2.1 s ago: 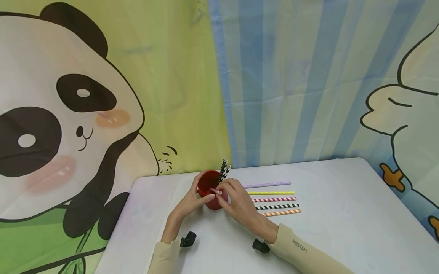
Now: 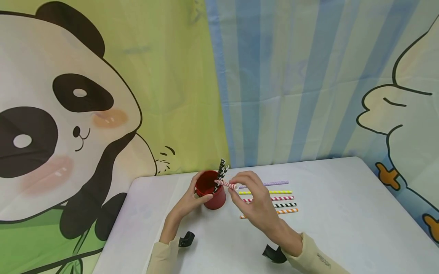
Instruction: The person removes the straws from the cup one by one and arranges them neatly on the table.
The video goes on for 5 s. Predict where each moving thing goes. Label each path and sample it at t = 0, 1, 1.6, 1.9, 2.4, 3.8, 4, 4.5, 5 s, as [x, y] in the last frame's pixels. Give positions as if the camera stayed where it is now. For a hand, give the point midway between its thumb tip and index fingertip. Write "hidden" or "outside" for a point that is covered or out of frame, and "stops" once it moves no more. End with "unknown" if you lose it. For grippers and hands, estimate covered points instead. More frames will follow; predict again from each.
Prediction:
pink and white striped straw: [226, 184] [241, 191] [248, 199] [258, 203] [267, 211] [272, 222] [272, 222] [270, 220] [271, 218]
right hand: [227, 189] [240, 194] [243, 202] [244, 207] [248, 214] [254, 224] stops

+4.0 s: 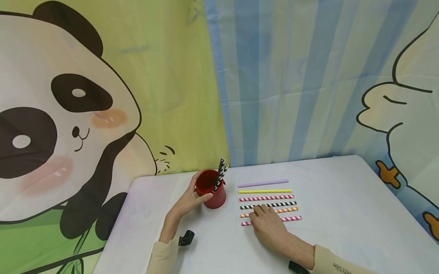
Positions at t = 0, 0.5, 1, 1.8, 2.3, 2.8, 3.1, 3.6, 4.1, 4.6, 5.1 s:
right hand: [254, 223] [252, 222] [252, 221] [249, 218] [240, 205] [234, 189] [227, 184] [220, 180] [220, 179] [223, 177] [226, 174]

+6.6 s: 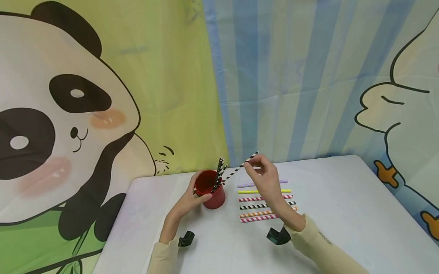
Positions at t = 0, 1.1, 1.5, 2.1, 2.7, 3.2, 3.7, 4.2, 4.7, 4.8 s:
black and white striped straw: [239, 167] [260, 177] [262, 177] [272, 183] [287, 183] [300, 184] [310, 184] [315, 183] stops
right hand: [244, 165] [257, 172] [257, 176] [264, 184] [278, 184] [287, 186] [297, 184] [302, 184] stops

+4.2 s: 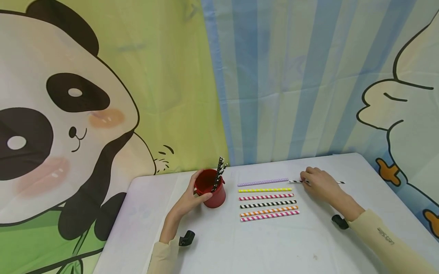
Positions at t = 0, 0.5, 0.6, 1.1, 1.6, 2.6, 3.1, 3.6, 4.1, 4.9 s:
right hand: [303, 183] [304, 183] [304, 183] [304, 183] [301, 183] [280, 187] [265, 186] [250, 188] [236, 182] [221, 178]

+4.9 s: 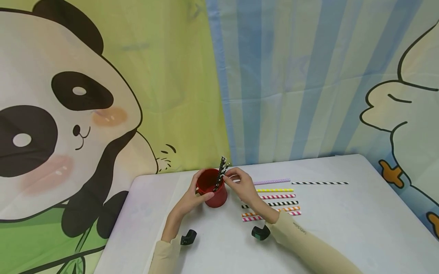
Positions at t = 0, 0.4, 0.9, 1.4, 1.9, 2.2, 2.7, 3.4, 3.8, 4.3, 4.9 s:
black straw with white pattern: [221, 176] [221, 176] [222, 176] [224, 174] [226, 172] [230, 169] [241, 169] [258, 177] [264, 178] [270, 180] [293, 183]
right hand: [223, 178] [221, 177] [222, 175] [223, 172] [228, 169] [233, 168] [245, 167] [256, 170] [259, 173] [264, 180] [283, 184]

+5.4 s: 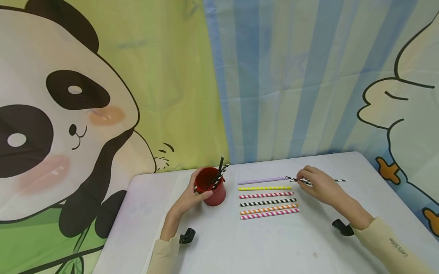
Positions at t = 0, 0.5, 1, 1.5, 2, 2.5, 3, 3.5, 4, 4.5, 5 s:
black straw with white pattern: [311, 183] [323, 186] stops
right hand: [297, 183] [307, 187] [308, 187] [308, 188] [308, 188] [307, 188] [297, 187] [285, 188] [272, 189] [256, 189] [243, 191]

